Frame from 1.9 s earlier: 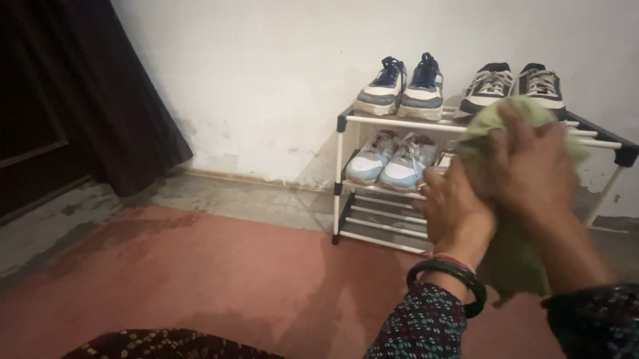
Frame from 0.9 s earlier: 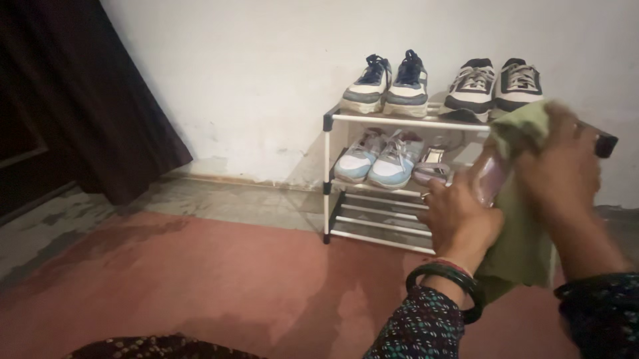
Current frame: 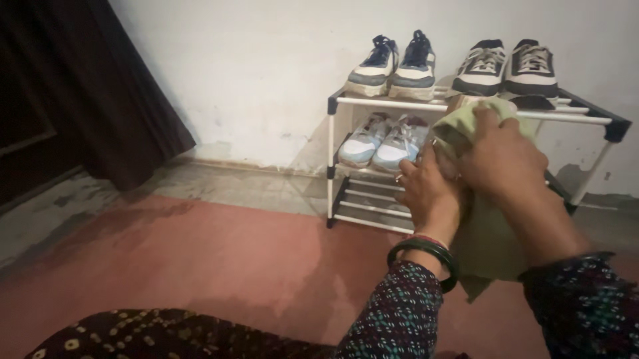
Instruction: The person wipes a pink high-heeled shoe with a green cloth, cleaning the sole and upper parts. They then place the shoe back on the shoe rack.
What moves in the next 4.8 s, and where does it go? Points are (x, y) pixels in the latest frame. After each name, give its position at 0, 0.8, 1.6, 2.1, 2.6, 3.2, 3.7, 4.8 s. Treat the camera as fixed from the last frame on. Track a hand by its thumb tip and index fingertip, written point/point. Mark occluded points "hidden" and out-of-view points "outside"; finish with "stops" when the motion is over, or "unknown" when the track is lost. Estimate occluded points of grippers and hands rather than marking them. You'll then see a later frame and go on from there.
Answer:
pink wedge-heeled sandal: (462, 150) (471, 103) (485, 159) (493, 196) (498, 181) (480, 167) (457, 147) (461, 141)
green cloth: (486, 194) (468, 171) (505, 150) (504, 128) (531, 146) (541, 183) (494, 201) (514, 229)
left hand: (458, 172)/(432, 145) (441, 168)/(421, 152) (493, 179)/(455, 149) (504, 181)/(454, 160) (500, 166)/(474, 151) (489, 164)/(466, 152) (472, 154)/(481, 153) (468, 139)/(467, 143)
right hand: (453, 152)/(484, 107) (422, 157)/(440, 107) (468, 156)/(478, 99) (472, 150)/(477, 92) (510, 120)/(536, 77) (507, 130)/(502, 81) (481, 143)/(503, 101) (500, 160)/(521, 142)

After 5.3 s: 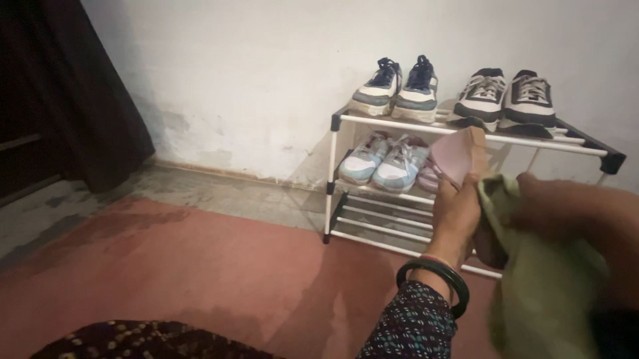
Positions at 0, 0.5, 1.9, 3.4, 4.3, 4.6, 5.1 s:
pink wedge-heeled sandal: (466, 175) (479, 169) (494, 175) (494, 167) (522, 195) (522, 187) (502, 164)
green cloth: (539, 274) (519, 250) (552, 253) (537, 248) (578, 243) (573, 220) (536, 234)
left hand: (475, 173)/(473, 174) (498, 180)/(487, 172) (511, 245)/(473, 192) (512, 245)/(495, 210) (495, 248)/(488, 192) (499, 232)/(500, 188) (503, 203)/(491, 168)
right hand: (507, 215)/(526, 190) (513, 176)/(535, 155) (518, 201)/(518, 174) (498, 195)/(482, 160) (585, 174)/(560, 152) (594, 172)/(593, 152) (552, 168)/(538, 159)

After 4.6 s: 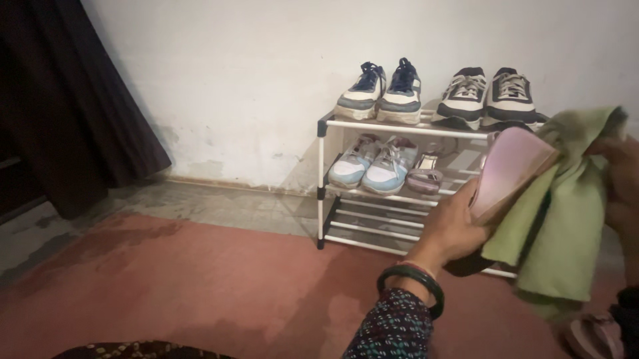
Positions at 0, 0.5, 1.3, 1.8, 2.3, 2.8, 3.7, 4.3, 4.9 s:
pink wedge-heeled sandal: (507, 182) (487, 159) (428, 159) (429, 152) (456, 123) (497, 148) (479, 168) (457, 162) (438, 143)
green cloth: (559, 211) (524, 227) (497, 228) (502, 233) (487, 237) (494, 246) (534, 242) (535, 247) (521, 249)
left hand: (487, 228)/(486, 183) (490, 198)/(477, 164) (449, 182)/(454, 165) (447, 159)/(445, 148) (452, 133)/(446, 130) (502, 160)/(475, 160) (495, 162)/(472, 154) (445, 168)/(452, 161) (438, 160)/(455, 149)
right hand: (577, 163)/(575, 143) (537, 161)/(522, 153) (459, 190)/(456, 144) (469, 184)/(476, 141) (481, 169)/(501, 133) (531, 173)/(519, 166) (501, 148)/(561, 127) (485, 172)/(499, 153) (475, 192)/(479, 158)

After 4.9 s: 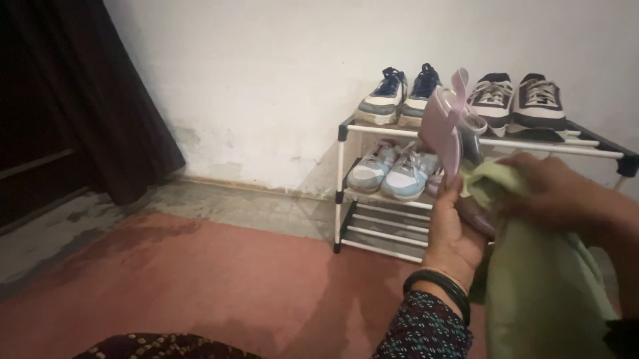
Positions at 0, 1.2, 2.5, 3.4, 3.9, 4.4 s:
pink wedge-heeled sandal: (455, 155) (494, 133) (471, 140) (463, 131) (464, 135) (461, 130)
green cloth: (539, 264) (527, 252) (505, 235) (495, 220) (492, 237) (504, 256)
left hand: (455, 171)/(472, 161) (465, 159)/(475, 147) (445, 156)/(456, 147) (462, 157)/(455, 148) (453, 161)/(448, 146) (454, 158)/(447, 141)
right hand: (492, 205)/(496, 171) (511, 184)/(521, 160) (520, 176)/(546, 142) (480, 214)/(519, 183) (495, 207)/(543, 178) (509, 197)/(509, 195)

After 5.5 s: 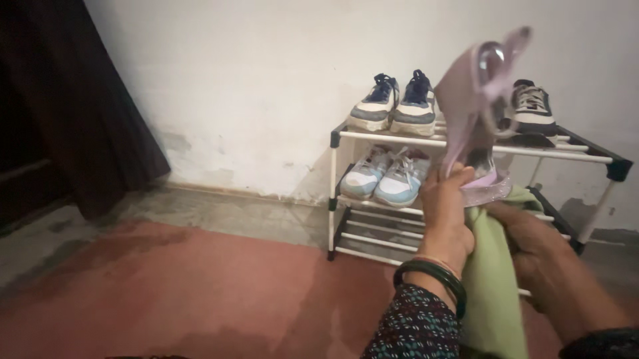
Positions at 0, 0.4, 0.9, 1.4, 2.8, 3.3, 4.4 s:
pink wedge-heeled sandal: (477, 135) (492, 136) (470, 155) (443, 141) (457, 126) (436, 136) (474, 149)
green cloth: (492, 274) (505, 267) (551, 247) (493, 231) (483, 194) (485, 189) (497, 238)
left hand: (471, 172)/(463, 161) (498, 168)/(478, 161) (496, 185)/(472, 170) (469, 186)/(444, 175) (449, 179)/(450, 168) (463, 164)/(456, 161) (493, 175)/(478, 158)
right hand: (484, 205)/(472, 207) (510, 194)/(516, 195) (549, 177)/(552, 166) (471, 203)/(472, 160) (449, 191)/(464, 156) (474, 176)/(491, 156) (523, 161)/(507, 159)

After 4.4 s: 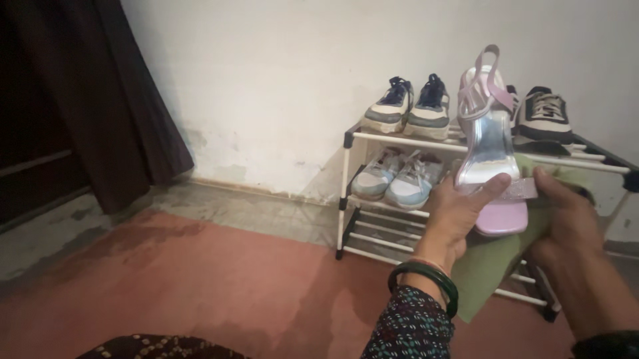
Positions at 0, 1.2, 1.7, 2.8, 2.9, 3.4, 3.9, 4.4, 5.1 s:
pink wedge-heeled sandal: (489, 155) (481, 171) (503, 171) (460, 172) (462, 172) (527, 165) (486, 161) (539, 177) (505, 217)
green cloth: (509, 244) (521, 246) (536, 230) (486, 251) (485, 255) (460, 253) (535, 257) (527, 258) (598, 279)
left hand: (508, 181)/(493, 164) (522, 206)/(501, 197) (498, 231)/(478, 198) (498, 218)/(443, 185) (503, 216)/(445, 181) (561, 238)/(508, 203) (523, 223)/(475, 191) (553, 226)/(513, 174) (539, 255)/(507, 225)
right hand: (538, 169)/(523, 166) (527, 179)/(536, 163) (535, 158)/(564, 128) (499, 193)/(499, 182) (504, 196)/(498, 186) (527, 208)/(510, 194) (512, 197)/(527, 182) (562, 189)/(546, 188) (542, 217)/(551, 210)

